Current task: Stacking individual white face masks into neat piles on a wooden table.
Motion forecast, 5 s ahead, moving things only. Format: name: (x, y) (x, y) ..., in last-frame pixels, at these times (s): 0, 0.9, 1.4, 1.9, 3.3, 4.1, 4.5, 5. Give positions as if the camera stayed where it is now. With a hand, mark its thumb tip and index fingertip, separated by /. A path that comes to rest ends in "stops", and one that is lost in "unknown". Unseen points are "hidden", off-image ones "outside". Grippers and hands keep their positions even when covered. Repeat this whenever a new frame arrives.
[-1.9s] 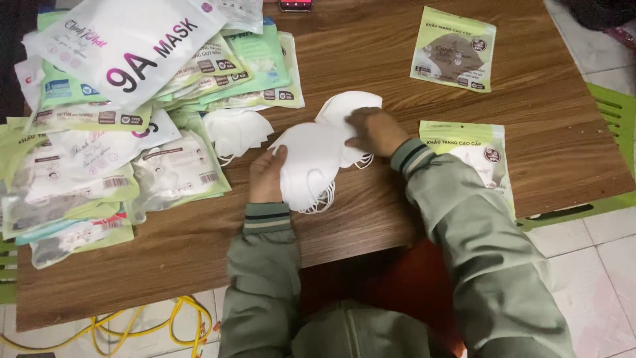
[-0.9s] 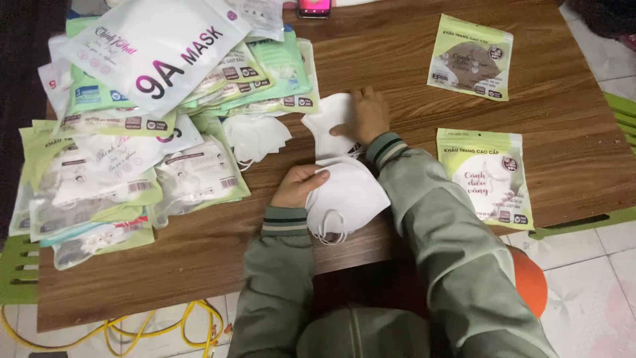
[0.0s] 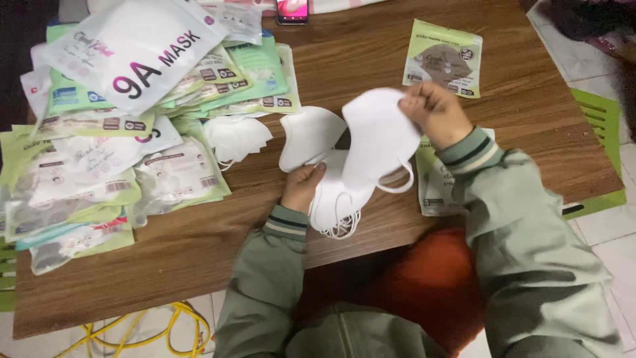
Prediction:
stack of white face masks: (336, 194) (349, 203) (344, 212) (339, 189) (341, 224) (329, 185) (330, 190) (335, 186)
small pile of white face masks: (309, 136) (303, 138) (291, 154) (283, 154) (275, 155) (325, 118) stops
white face mask: (380, 137) (351, 202) hidden hidden hidden hidden hidden hidden
white face mask: (309, 136) (307, 137) (291, 153) (552, 18) hidden hidden hidden hidden
white face mask: hidden hidden hidden (283, 154) (280, 154) (352, 101) (353, 182) (338, 186)
left hand: (325, 162)/(330, 170) (337, 173)/(340, 183) (342, 180)/(341, 191) (321, 165)/(324, 165) (343, 185)/(344, 190) (314, 163)/(315, 166) (314, 161)/(317, 167) (321, 162)/(324, 168)
right hand: (401, 102)/(403, 101) (322, 131)/(331, 114) (312, 133)/(317, 132) (558, 14)/(560, 12) (292, 160)/(291, 123) (378, 99)/(386, 93) (362, 162)/(358, 155) (346, 154)/(348, 147)

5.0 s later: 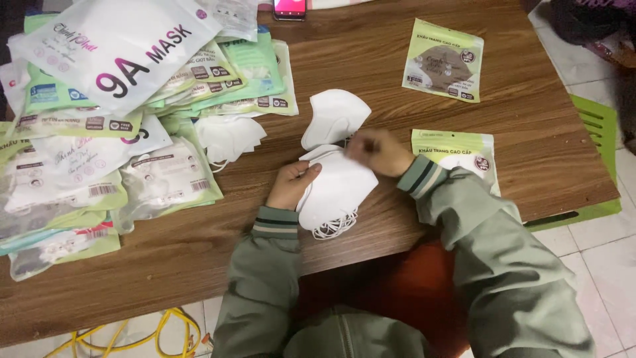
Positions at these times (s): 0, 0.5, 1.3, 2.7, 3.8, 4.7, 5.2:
stack of white face masks: (334, 189) (334, 198) (336, 201) (293, 180) (297, 164) (304, 168) (313, 173)
small pile of white face masks: (335, 118) (335, 118) (315, 120) (337, 146) (350, 135) stops
white face mask: (335, 118) (335, 118) (320, 118) (339, 136) (353, 132) (351, 145) (314, 171)
left hand: (320, 164)/(323, 170) (310, 172)/(314, 176) (312, 179)/(318, 183) (268, 157)/(274, 154) (272, 144)/(276, 148) (281, 151)/(287, 148) (290, 151)/(298, 147)
right hand: (346, 156)/(348, 150) (336, 124)/(356, 92) (333, 127)/(339, 104) (353, 122)/(353, 109) (361, 129)/(376, 100) (366, 116)/(368, 113) (329, 146)/(330, 140)

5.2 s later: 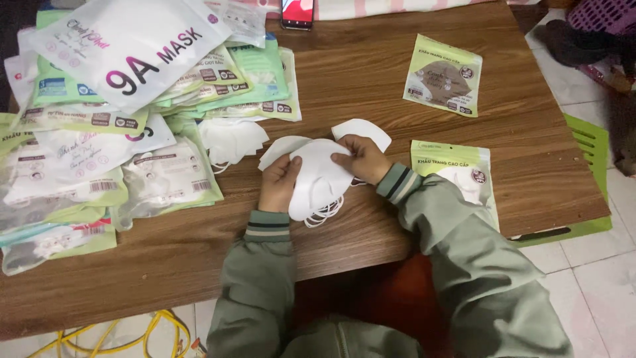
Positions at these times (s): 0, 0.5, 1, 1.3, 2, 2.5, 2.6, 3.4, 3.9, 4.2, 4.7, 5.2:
stack of white face masks: (316, 179) (288, 166) (263, 160) (238, 170) (257, 169) (301, 172) (301, 174) (308, 173) (318, 183) (318, 176) (310, 176) (320, 185)
small pile of white face masks: (362, 135) (362, 135) (355, 148) (360, 138) (321, 168) hidden hidden hidden hidden hidden hidden hidden
pile of white face masks: hidden (306, 167) (306, 167) (306, 167) (318, 166) (361, 155) (366, 156) stops
white face mask: hidden hidden hidden hidden hidden hidden (359, 155) (363, 151) (327, 173) (319, 176) hidden hidden
white face mask: hidden hidden hidden hidden hidden hidden hidden hidden hidden (359, 143) (333, 164) (324, 181)
left hand: (295, 156)/(302, 153) (270, 146)/(265, 130) (252, 157)/(252, 140) (225, 157)/(231, 139) (243, 163)/(247, 141) (295, 163)/(295, 152) (297, 164)/(299, 155) (305, 163)/(306, 155) (309, 162)/(315, 164) (304, 161)/(306, 166) (301, 157)/(302, 161) (318, 163)/(320, 167)
right hand: (333, 153)/(334, 147) (356, 147)/(373, 121) (359, 145)/(370, 127) (364, 125)/(372, 105) (310, 193)/(301, 173) (351, 156)/(362, 128) (355, 157)/(379, 117) (380, 126)/(385, 121) (338, 145)/(340, 134) (337, 153)/(332, 136) (355, 137)/(354, 131) (333, 156)/(338, 140)

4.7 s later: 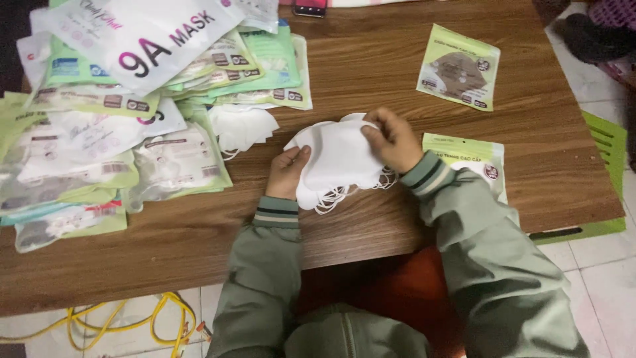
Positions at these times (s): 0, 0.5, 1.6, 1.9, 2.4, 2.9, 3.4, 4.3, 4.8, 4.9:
stack of white face masks: (316, 167) (326, 176) (307, 160) (305, 160) (313, 164) (306, 165) (318, 170) stops
pile of white face masks: (366, 154) (366, 154) (366, 154) (366, 154) (366, 154) (366, 154) (387, 156) (378, 166) stops
white face mask: (340, 155) (330, 172) hidden hidden hidden hidden hidden hidden hidden hidden
white face mask: hidden hidden (361, 151) (371, 130) (315, 164) hidden hidden hidden hidden hidden
white face mask: hidden hidden hidden hidden hidden (363, 154) (379, 154) (384, 139) (335, 160) (333, 163)
left hand: (308, 147)/(308, 152) (324, 154)/(326, 158) (293, 150)/(292, 138) (290, 146)/(290, 138) (292, 146)/(295, 146) (281, 144)/(286, 144) (298, 150)/(300, 152) (297, 149)/(302, 145) (305, 149)/(310, 146) (305, 149)/(310, 146)
right hand: (363, 128)/(362, 122) (340, 147)/(346, 131) (368, 136)/(381, 113) (388, 108)/(395, 106) (343, 133)/(351, 127) (359, 151)/(377, 113) (381, 148)/(395, 128) (410, 104)/(411, 101) (362, 128)/(363, 128) (359, 131)/(360, 131)

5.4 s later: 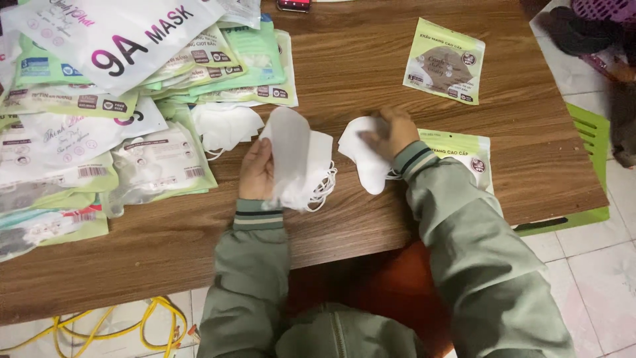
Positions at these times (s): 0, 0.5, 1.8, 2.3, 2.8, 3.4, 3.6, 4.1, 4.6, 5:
stack of white face masks: (293, 159) (311, 166) (311, 166) (306, 169) (313, 167) (306, 159) (307, 163) (309, 165) (301, 172) (310, 170)
pile of white face masks: (366, 152) (366, 152) (366, 152) (366, 152) (366, 152) (366, 152) (366, 152) (371, 142) (331, 151) (313, 160)
white face mask: (366, 152) (366, 152) (372, 141) (327, 157) (316, 164) (306, 159) hidden hidden hidden hidden
left hand: (268, 144)/(275, 139) (285, 146)/(290, 146) (286, 146)/(291, 147) (289, 144)/(293, 144) (300, 145)/(304, 145) (279, 144)/(283, 143) (282, 144)/(285, 145) (284, 145)/(281, 140) (290, 146)/(292, 140) (293, 142)/(298, 140)
right hand: (363, 132)/(375, 116) (361, 147)/(382, 110) (376, 119)/(386, 111) (337, 135)/(343, 132) (326, 139)/(332, 140) (362, 142)/(379, 116) (361, 141)/(377, 123) (375, 124)/(385, 109) (344, 128)/(351, 115) (323, 139)/(332, 128)

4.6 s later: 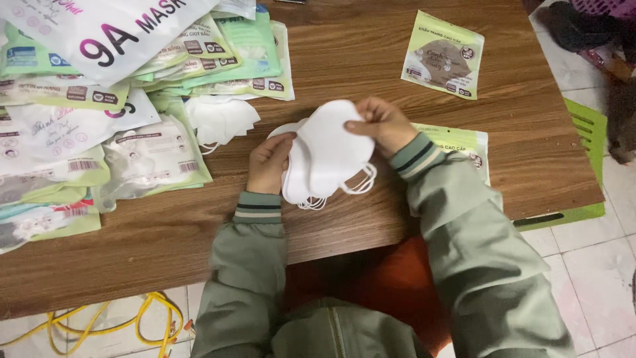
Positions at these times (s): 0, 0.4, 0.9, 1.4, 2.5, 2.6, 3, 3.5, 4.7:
stack of white face masks: (300, 167) (309, 166) (302, 168) (313, 163) (298, 149) (300, 151) (308, 151) (302, 151) (297, 150)
pile of white face masks: (335, 146) (316, 156) (331, 138) (313, 160) (362, 133) (358, 138) stops
white face mask: hidden hidden hidden hidden hidden (361, 137) (361, 137) (356, 139) (297, 150)
left hand: (289, 141)/(291, 135) (292, 137)/(297, 135) (283, 137)/(292, 141) (301, 138)/(300, 145) (270, 135)/(272, 127) (274, 136)/(276, 129) (280, 137)/(281, 122) (284, 134)/(288, 127) (272, 132)/(274, 130)
right hand: (344, 123)/(352, 110) (322, 135)/(332, 123) (355, 104)/(360, 100) (332, 127)/(335, 123) (353, 142)/(352, 131) (362, 128)/(363, 115) (368, 134)/(382, 110) (366, 114)/(369, 110) (372, 129)/(382, 110)

